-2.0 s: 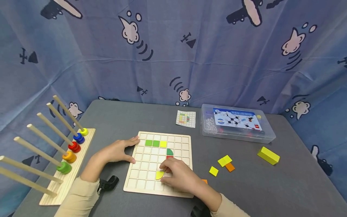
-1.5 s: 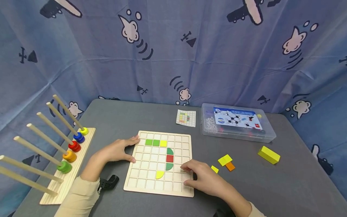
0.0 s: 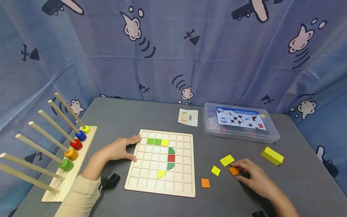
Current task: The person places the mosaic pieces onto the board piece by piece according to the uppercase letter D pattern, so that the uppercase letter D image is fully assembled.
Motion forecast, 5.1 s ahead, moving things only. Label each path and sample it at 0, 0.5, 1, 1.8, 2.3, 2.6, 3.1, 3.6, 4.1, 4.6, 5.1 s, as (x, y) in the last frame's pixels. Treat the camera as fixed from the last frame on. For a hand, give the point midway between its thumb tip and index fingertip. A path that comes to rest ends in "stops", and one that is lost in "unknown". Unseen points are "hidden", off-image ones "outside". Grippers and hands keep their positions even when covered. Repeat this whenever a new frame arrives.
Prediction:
orange square tile: (234, 171) (230, 171) (200, 175) (157, 175) (153, 173) stops
right hand: (238, 171) (235, 172) (207, 176) (166, 175) (161, 172) (160, 173) (163, 172) (192, 175) (210, 185) (210, 186) (206, 181)

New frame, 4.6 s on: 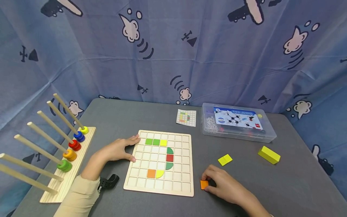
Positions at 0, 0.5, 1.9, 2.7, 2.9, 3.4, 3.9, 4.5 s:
orange square tile: (204, 184) (200, 179) (143, 172) stops
right hand: (208, 185) (204, 180) (150, 171) (167, 167) (185, 166) (216, 171) (218, 171) (214, 169)

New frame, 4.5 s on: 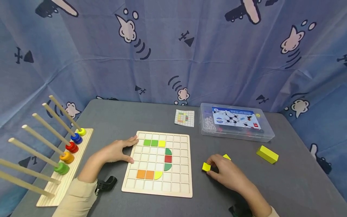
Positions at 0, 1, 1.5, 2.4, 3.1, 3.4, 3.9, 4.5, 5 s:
yellow square tile: (207, 167) (150, 162) (142, 165) stops
yellow square tile: (227, 157) (227, 157) (227, 157) (227, 157) (227, 157) (227, 157) (226, 159) (223, 154) (202, 160)
right hand: (212, 169) (157, 162) (150, 165) (163, 162) (212, 155) (224, 156) (231, 158) (228, 155) (207, 160)

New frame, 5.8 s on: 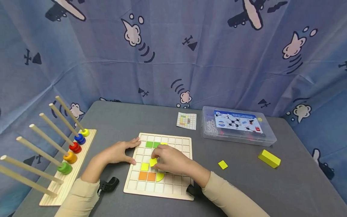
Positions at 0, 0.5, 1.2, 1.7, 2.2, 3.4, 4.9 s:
yellow square tile: (153, 162) (147, 157) stops
yellow square tile: (223, 165) (223, 165) (223, 165) (223, 165) hidden (221, 162) (150, 151)
right hand: (159, 163) (153, 158) (156, 158) (180, 158) (211, 158) (226, 163) (156, 152)

